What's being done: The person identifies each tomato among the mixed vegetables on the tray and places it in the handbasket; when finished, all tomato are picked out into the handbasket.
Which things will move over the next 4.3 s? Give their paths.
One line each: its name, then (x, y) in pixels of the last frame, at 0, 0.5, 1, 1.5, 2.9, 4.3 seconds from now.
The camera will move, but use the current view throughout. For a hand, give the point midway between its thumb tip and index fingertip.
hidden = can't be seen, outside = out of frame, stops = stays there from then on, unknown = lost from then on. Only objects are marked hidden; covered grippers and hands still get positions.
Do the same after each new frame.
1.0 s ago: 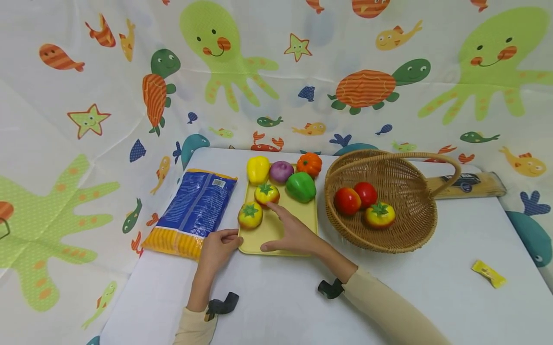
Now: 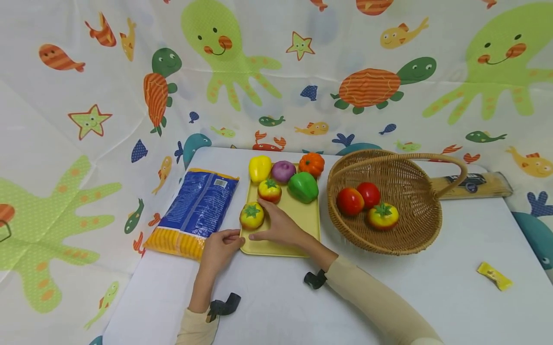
yellow-red tomato: (252, 216) (251, 216) (256, 218) (260, 220) (329, 222) (369, 173)
right hand: (248, 217) (245, 213) (248, 216) (253, 219) (325, 221) (363, 171)

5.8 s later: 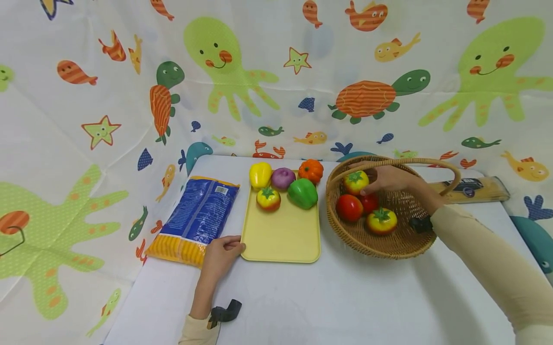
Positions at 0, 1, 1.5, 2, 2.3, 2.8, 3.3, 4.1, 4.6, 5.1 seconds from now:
yellow-red tomato: (269, 199) (269, 199) (269, 199) (269, 199) (269, 199) (269, 199) (270, 201) (269, 199) (269, 201) (264, 211)
right hand: (356, 183) (360, 169) (358, 203) (286, 228) (274, 217) (269, 204) (265, 197) (263, 197) (263, 200) (257, 210)

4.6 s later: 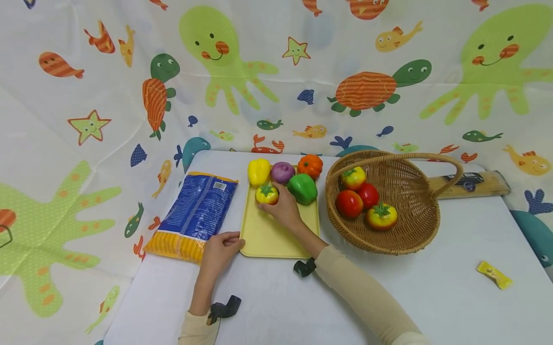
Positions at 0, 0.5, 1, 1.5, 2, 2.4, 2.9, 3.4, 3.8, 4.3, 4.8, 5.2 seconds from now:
yellow-red tomato: (267, 196) (262, 205) (270, 220) (308, 221) (350, 200) (369, 182) (371, 178) (369, 184) (372, 186) (374, 190) (375, 195) (377, 196)
right hand: (262, 194) (255, 204) (264, 220) (304, 222) (345, 200) (368, 185) (372, 178) (365, 185) (367, 188) (370, 192) (371, 198) (373, 198)

